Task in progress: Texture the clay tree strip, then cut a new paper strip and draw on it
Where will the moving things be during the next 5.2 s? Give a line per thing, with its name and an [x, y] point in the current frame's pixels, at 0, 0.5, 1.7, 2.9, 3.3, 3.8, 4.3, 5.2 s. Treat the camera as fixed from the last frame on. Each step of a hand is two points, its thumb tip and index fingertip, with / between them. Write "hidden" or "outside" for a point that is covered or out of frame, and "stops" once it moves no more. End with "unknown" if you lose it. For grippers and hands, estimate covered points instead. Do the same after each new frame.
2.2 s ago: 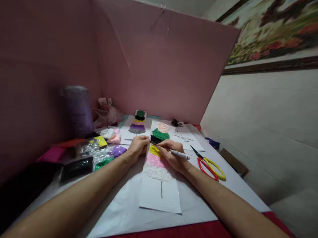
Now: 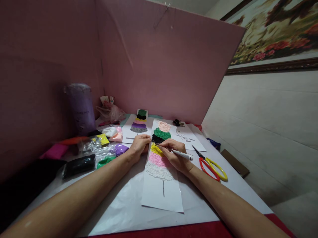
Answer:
white marker pen: [176, 153] [173, 152] [172, 152] [188, 144] [192, 141] [186, 142] [188, 142] [184, 144]
right hand: [161, 146]/[159, 149] [160, 148]/[158, 149] [160, 147]/[158, 149] [173, 133]/[172, 141] [183, 129]/[179, 146] [176, 133]/[175, 149] [178, 131]/[177, 147] [172, 135]/[172, 149]

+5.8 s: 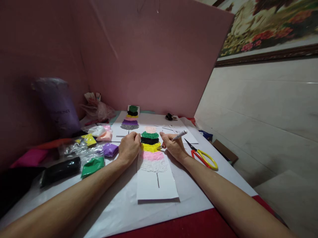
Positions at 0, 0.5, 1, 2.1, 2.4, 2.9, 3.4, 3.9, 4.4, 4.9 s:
right hand: [161, 133]/[164, 146] [160, 134]/[167, 146] [163, 134]/[168, 146] [163, 134]/[166, 146] [164, 134]/[166, 145] [167, 133]/[167, 144] [164, 133]/[165, 144] [165, 136]/[166, 143] [167, 135]/[166, 142] [168, 134]/[168, 142]

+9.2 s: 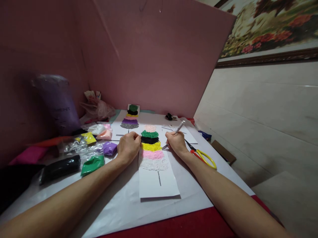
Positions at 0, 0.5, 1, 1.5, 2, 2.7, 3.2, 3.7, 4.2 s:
left hand: [138, 137]/[141, 140] [139, 137]/[141, 141] [136, 135]/[139, 138] [135, 131]/[138, 140] [137, 132]/[139, 140] stops

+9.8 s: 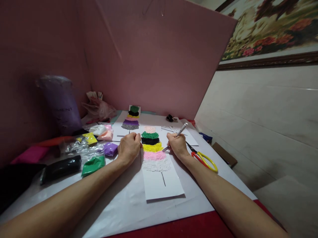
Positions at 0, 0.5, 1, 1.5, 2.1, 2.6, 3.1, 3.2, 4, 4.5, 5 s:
left hand: [139, 135]/[141, 144] [139, 135]/[141, 144] [139, 135]/[140, 143] [135, 132]/[137, 139] [134, 132]/[135, 136] [137, 133]/[137, 136] [132, 141]/[133, 133] [132, 141]/[134, 133] [140, 130]/[136, 133] [137, 133]/[138, 130] [136, 131]/[136, 132]
right hand: [169, 135]/[168, 144] [169, 136]/[168, 143] [171, 131]/[171, 141] [163, 132]/[164, 145] [163, 131]/[164, 138] [165, 129]/[163, 139] stops

